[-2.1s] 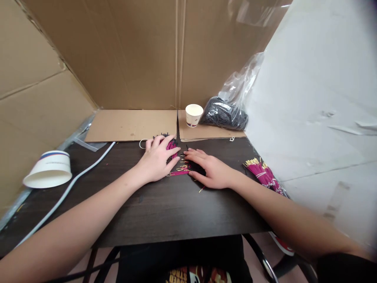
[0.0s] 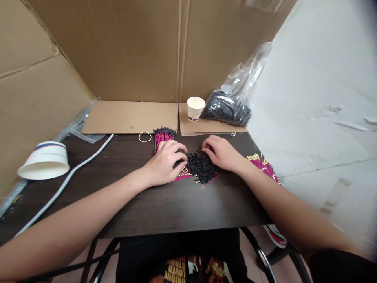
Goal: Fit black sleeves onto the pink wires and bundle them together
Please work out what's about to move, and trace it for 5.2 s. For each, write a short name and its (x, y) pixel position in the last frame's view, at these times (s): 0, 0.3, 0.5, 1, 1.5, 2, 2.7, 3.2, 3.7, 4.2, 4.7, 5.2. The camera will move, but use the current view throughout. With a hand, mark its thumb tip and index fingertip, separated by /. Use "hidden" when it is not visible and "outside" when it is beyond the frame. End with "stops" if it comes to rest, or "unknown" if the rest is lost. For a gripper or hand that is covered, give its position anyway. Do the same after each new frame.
pink wire: (209, 182) (209, 182) (209, 182) (209, 182) (204, 186) (201, 185) (197, 181) (198, 186) (197, 170) (201, 157) (198, 159) (197, 162)
left hand: (186, 161)/(186, 163) (186, 154)/(189, 153) (189, 157)/(191, 162) (193, 163)/(193, 166) (188, 157)/(188, 160) (189, 157)/(188, 160) (189, 158)/(188, 162) (190, 159)/(188, 162) (189, 158)/(189, 161) (190, 158)/(189, 160) (190, 161)/(189, 164) (190, 164)/(190, 167)
right hand: (204, 149)/(204, 151) (202, 150)/(201, 153) (196, 162)/(192, 164) (197, 163)/(193, 166) (207, 187)/(209, 189) (204, 183)/(206, 187) (197, 182)/(203, 182) (200, 190)/(201, 191) (202, 169)/(200, 174) (203, 161)/(201, 160) (203, 163)/(200, 161) (204, 165)/(201, 164)

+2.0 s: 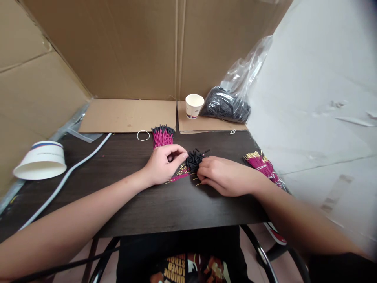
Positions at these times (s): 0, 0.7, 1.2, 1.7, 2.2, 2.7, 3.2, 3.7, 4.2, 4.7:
pink wire: (200, 184) (196, 179) (197, 185) (195, 169) (199, 156) (197, 158) stops
right hand: (203, 181)/(206, 186) (196, 180)/(202, 181) (199, 188)/(200, 189) (201, 167)/(198, 172) (202, 160)/(200, 158) (202, 161)/(199, 160) (203, 163)/(200, 163) stops

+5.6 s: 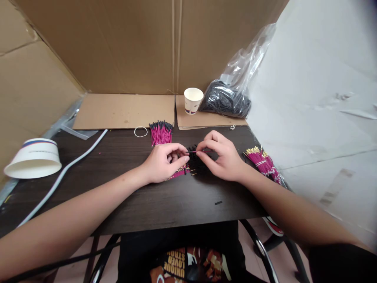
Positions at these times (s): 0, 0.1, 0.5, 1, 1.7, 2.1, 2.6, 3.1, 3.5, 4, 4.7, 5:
pink wire: (194, 153) (195, 149) (197, 152) (189, 146) (164, 136) (166, 136) hidden hidden hidden hidden hidden hidden
short black sleeve: (189, 153) (189, 150) (200, 145) (193, 138) (164, 126) hidden hidden hidden hidden hidden hidden hidden
short black sleeve: (219, 202) (219, 202) (219, 202) (219, 202) (219, 202) (219, 202) (215, 202) (193, 169) (188, 163) (184, 148) stops
left hand: (189, 158)/(188, 158) (189, 160)/(188, 157) (193, 164)/(193, 164) (186, 154)/(184, 160) (162, 141)/(158, 146) (168, 144)/(164, 146) (183, 164)/(178, 164) (194, 170)/(189, 177) (190, 159)/(189, 164) (186, 146)/(183, 152) stops
right hand: (200, 153)/(198, 154) (200, 151)/(199, 153) (194, 155)/(196, 159) (197, 153)/(196, 148) (199, 160)/(197, 158) (223, 212)/(219, 201) (219, 201)/(218, 204) (193, 174)/(194, 174) (191, 164)/(193, 161) (193, 176)/(192, 177) (191, 172)/(194, 173) (190, 172)/(194, 174)

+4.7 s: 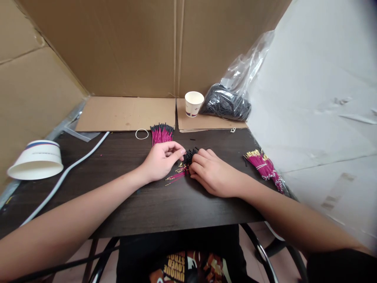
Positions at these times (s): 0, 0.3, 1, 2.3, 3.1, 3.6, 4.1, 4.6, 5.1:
short black sleeve: (186, 152) (186, 152) (185, 152) (188, 153) (190, 156) (190, 156) (190, 154) (199, 145) (200, 147)
left hand: (188, 151)/(184, 155) (188, 151)/(184, 156) (187, 150)/(184, 156) (188, 155)/(186, 155) (190, 158)/(188, 158) (190, 158)/(188, 158) (191, 161)/(188, 156) (195, 168)/(194, 169) (195, 168)/(193, 172)
right hand: (191, 175)/(194, 175) (191, 175)/(195, 176) (198, 157)/(198, 160) (197, 157)/(194, 157) (199, 160)/(193, 156) (198, 160)/(195, 157) (197, 153)/(196, 155) (194, 156)/(194, 160) (196, 154)/(195, 156)

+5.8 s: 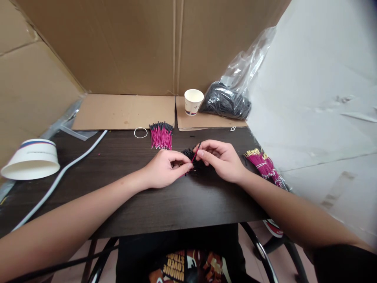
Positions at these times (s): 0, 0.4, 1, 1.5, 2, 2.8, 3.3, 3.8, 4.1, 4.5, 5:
pink wire: (195, 155) (195, 155) (193, 153) (164, 133) (162, 134) hidden hidden hidden hidden hidden hidden
short black sleeve: (199, 145) (200, 146) (198, 143) (164, 122) hidden hidden hidden hidden hidden hidden hidden
short black sleeve: (193, 136) (193, 136) (193, 136) (192, 136) (196, 141) (202, 146) (192, 159) (186, 154) (186, 152) (187, 152) (185, 148)
left hand: (193, 167)/(192, 172) (193, 167)/(191, 172) (192, 164)/(190, 169) (166, 139)/(163, 146) (164, 141)/(159, 145) (187, 157)/(185, 161) (192, 160)/(188, 168) (188, 153)/(185, 159) (187, 152)/(185, 156) (187, 152)/(186, 155) (187, 148)/(186, 152)
right hand: (196, 153)/(196, 154) (198, 150)/(197, 149) (202, 144)/(200, 141) (197, 150)/(190, 140) (199, 147)/(194, 146) (208, 148)/(206, 150) (195, 159)/(198, 162) (192, 167)/(195, 167) (183, 189)/(179, 181) (185, 182)/(189, 183) (200, 151)/(195, 151)

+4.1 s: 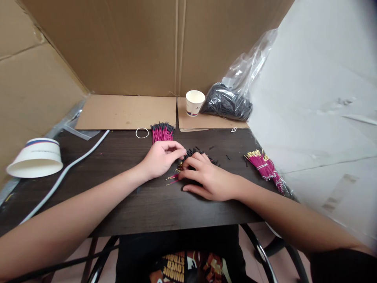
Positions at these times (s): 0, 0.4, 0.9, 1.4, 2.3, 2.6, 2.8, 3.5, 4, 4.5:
pink wire: hidden hidden (194, 146) (203, 142) (199, 146) (198, 147) (197, 147) (197, 146) (194, 151) (193, 153)
left hand: (188, 152)/(186, 156) (188, 153)/(187, 156) (188, 149)/(187, 152) (189, 148)/(186, 151) (190, 151)/(188, 154) (190, 151)/(189, 154) (190, 151)/(189, 154) (191, 157)/(187, 152) (192, 159)/(190, 155) (194, 156)/(191, 154)
right hand: (184, 189)/(180, 181) (186, 182)/(190, 183) (201, 151)/(196, 151) (210, 140)/(205, 140) (205, 145)/(199, 145) (204, 145)/(198, 146) (203, 146)/(198, 146) (203, 145)/(200, 146) (197, 151)/(194, 154) (195, 154)/(191, 158)

